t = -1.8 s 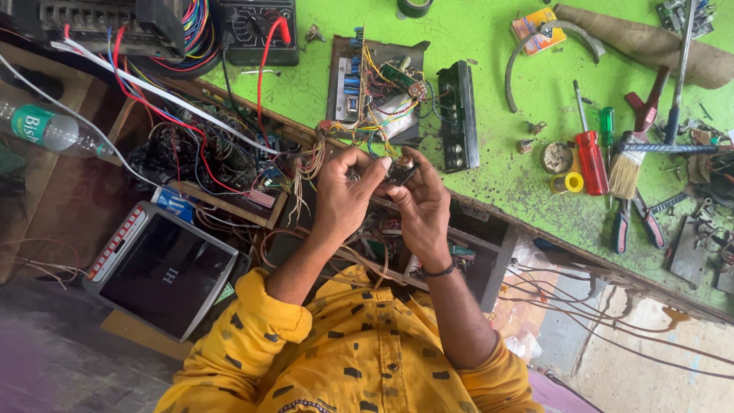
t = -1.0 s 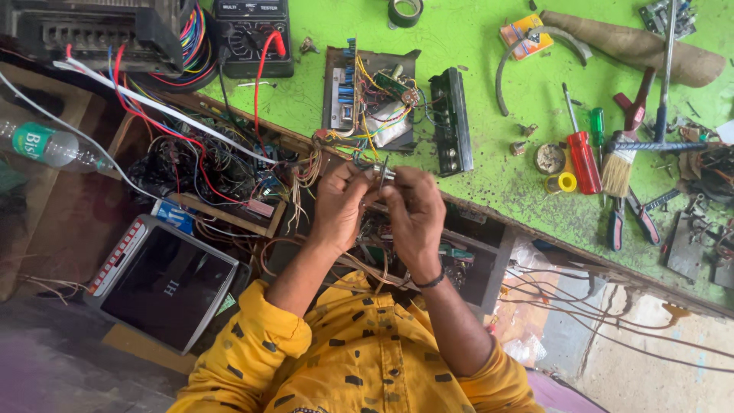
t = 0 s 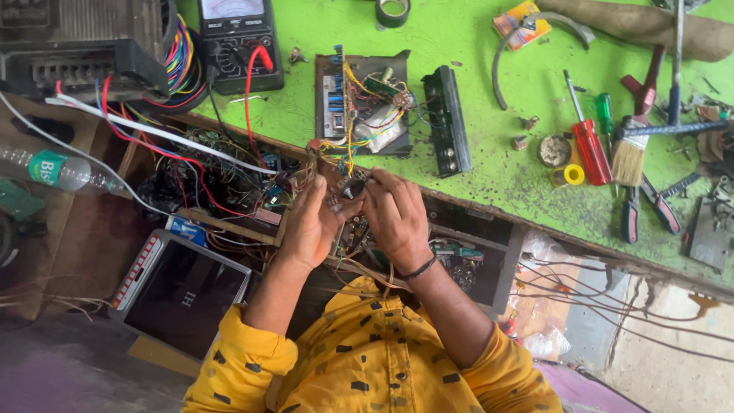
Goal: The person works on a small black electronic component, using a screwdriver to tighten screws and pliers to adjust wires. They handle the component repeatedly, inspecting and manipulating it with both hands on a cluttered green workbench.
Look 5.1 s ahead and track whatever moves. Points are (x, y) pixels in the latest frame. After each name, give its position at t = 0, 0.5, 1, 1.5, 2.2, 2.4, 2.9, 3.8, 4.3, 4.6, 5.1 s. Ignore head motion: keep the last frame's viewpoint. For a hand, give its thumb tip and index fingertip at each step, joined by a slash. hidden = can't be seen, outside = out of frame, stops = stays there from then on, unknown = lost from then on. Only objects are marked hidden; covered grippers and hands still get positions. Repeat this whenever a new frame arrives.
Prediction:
small black wired component: (354, 187) (371, 188) (384, 188) (380, 198) (375, 208) (373, 207) (377, 204) (381, 200) (371, 201) (368, 195) (366, 180)
left hand: (327, 181)/(338, 174) (375, 203)/(367, 184) (386, 201)/(381, 182) (375, 212)/(376, 197) (366, 222)/(366, 206) (365, 223)/(365, 207) (370, 225)/(365, 200) (373, 212)/(371, 192) (364, 200)/(375, 196) (363, 185)/(377, 181) (362, 171)/(369, 170)
right hand: (368, 193)/(372, 182) (384, 188)/(390, 181) (397, 187)/(399, 178) (393, 194)/(398, 186) (386, 205)/(392, 202) (384, 206)/(390, 201) (390, 202)/(392, 196) (391, 198)/(396, 174) (381, 201)/(388, 181) (360, 215)/(381, 169) (357, 199)/(378, 160)

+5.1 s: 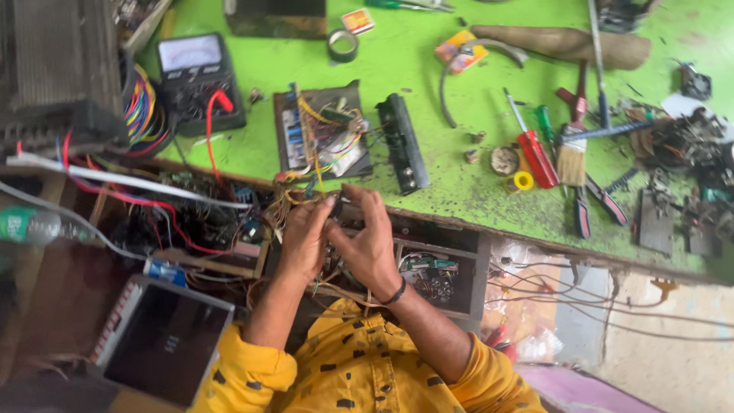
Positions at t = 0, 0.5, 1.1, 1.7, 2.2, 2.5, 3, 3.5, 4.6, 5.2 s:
small black wired component: (337, 204) (333, 208) (332, 213) (364, 230) (379, 246) (382, 243) (367, 221) (348, 216) (337, 220) (336, 223)
blue-handled pliers: hidden hidden hidden outside outside (419, 83) (478, 277) (407, 354) (374, 229) (370, 236)
left hand: (332, 196)/(340, 195) (326, 194)/(334, 195) (328, 200)/(328, 186) (369, 228)/(372, 212) (385, 255)/(385, 227) (387, 252)/(391, 237) (362, 219)/(375, 211) (350, 223)/(355, 205) (329, 221)/(335, 211) (329, 223)/(334, 214)
right hand: (329, 224)/(346, 184) (324, 224)/(343, 187) (321, 231)/(344, 198) outside outside unknown

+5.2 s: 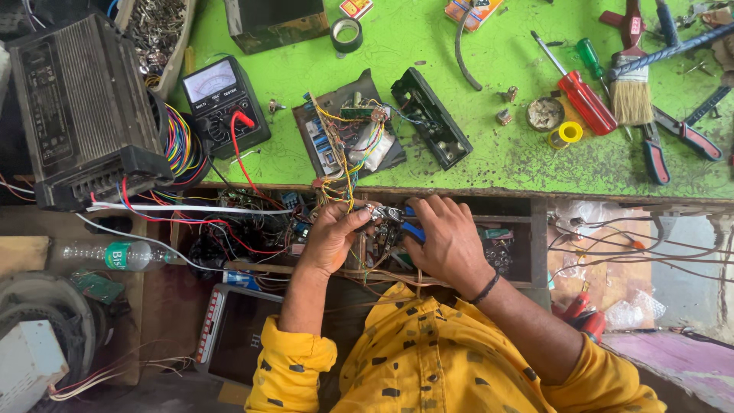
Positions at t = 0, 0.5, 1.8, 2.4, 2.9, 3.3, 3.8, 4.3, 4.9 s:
small black wired component: (374, 213) (362, 213) (387, 204) (396, 201) (395, 202) (392, 203) (383, 205) (375, 212) (368, 240)
blue-handled pliers: (407, 221) (399, 231) (492, 171) stops
left hand: (366, 214)/(371, 205) (368, 220)/(368, 210) (375, 186)/(390, 196) (385, 213)/(386, 173) (382, 214)/(387, 178) (387, 218)/(387, 183) (385, 212)/(379, 194) (376, 222)/(356, 182) (375, 250)/(362, 232)
right hand: (408, 240)/(413, 203) (399, 248)/(409, 227) (424, 201)/(421, 183) (406, 187)/(404, 182) (411, 193)/(406, 187) (413, 204)/(413, 192) (402, 212)/(394, 196) (393, 216)/(389, 201) (384, 248)/(377, 231)

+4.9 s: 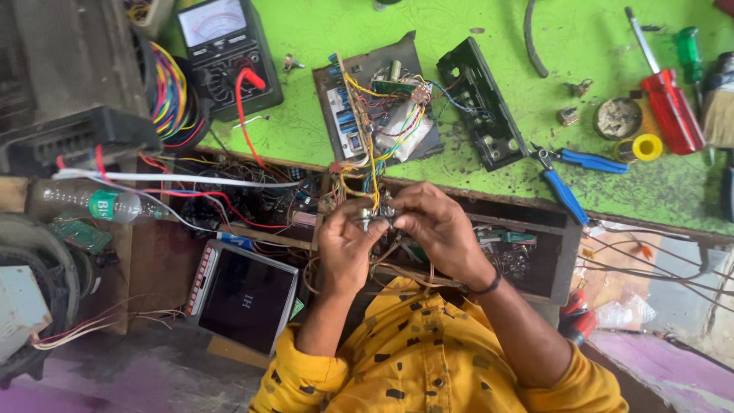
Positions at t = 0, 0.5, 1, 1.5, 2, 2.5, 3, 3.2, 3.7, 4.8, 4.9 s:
small black wired component: (378, 213) (382, 258) (385, 264) (395, 223) (384, 189) (384, 200) (389, 191) (402, 186) (405, 183) (410, 177) (412, 176)
left hand: (384, 225)/(372, 203) (386, 272)/(378, 249) (387, 276)/(382, 252) (396, 235)/(389, 217) (391, 202)/(380, 204) (392, 211)/(381, 215) (396, 204)/(384, 211) (409, 197)/(395, 204) (415, 195)/(399, 207) (419, 191)/(404, 202) (420, 190)/(407, 200)
right hand: (395, 225)/(390, 207) (402, 263)/(395, 248) (405, 261)/(398, 249) (412, 221)/(409, 218) (407, 190)/(407, 188) (533, 251)/(530, 245) (524, 245)/(524, 247) (525, 242)/(524, 245) (530, 241)/(526, 241) (532, 243)/(534, 244) (532, 245)/(534, 242)

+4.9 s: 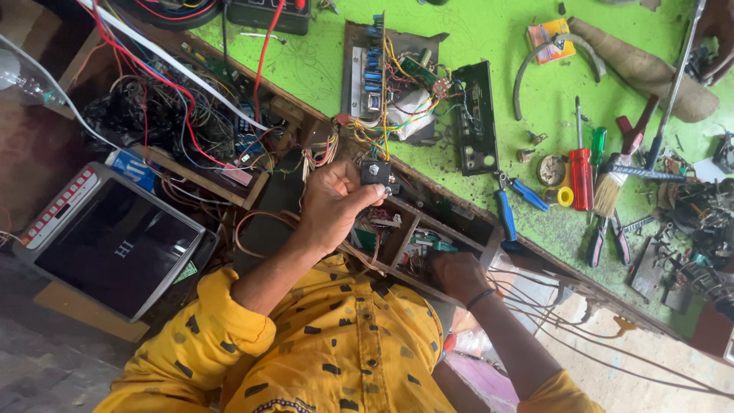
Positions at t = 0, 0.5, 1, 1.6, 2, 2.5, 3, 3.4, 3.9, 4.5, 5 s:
small black wired component: (376, 173) (376, 177) (377, 170) (393, 170) stops
left hand: (379, 188)/(365, 193) (380, 194)/(364, 197) (382, 184)/(363, 191) (396, 182)/(381, 191) (396, 183)/(390, 187) (391, 182)/(383, 188) (390, 181)/(387, 186) (390, 181)/(384, 187) stops
right hand: (436, 270)/(437, 268) (445, 266)/(435, 251) (404, 197)/(402, 191) (415, 190)/(410, 185) (404, 193)/(408, 180) (397, 194)/(409, 181) (399, 193)/(406, 180) (399, 194)/(406, 183) (395, 193)/(405, 181) (400, 189)/(407, 177) (391, 193)/(407, 182)

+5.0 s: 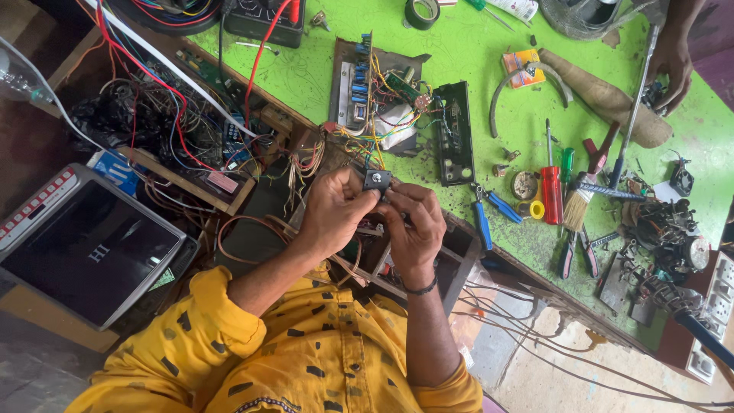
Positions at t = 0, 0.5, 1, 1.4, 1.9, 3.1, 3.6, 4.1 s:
small black wired component: (376, 181) (371, 180) (371, 184) (368, 193) (362, 192) (354, 196) (352, 196) (352, 190)
left hand: (375, 194)/(367, 202) (372, 193)/(363, 201) (371, 196)/(362, 204) (365, 203)/(353, 208) (360, 201)/(344, 203) (351, 206)/(338, 205) stops
right hand: (378, 206)/(393, 197) (372, 215)/(389, 199) (372, 219)/(391, 208) (374, 212)/(382, 201) (368, 209)/(378, 199) (363, 201)/(355, 205) (362, 216)/(354, 214) (362, 211)/(370, 199)

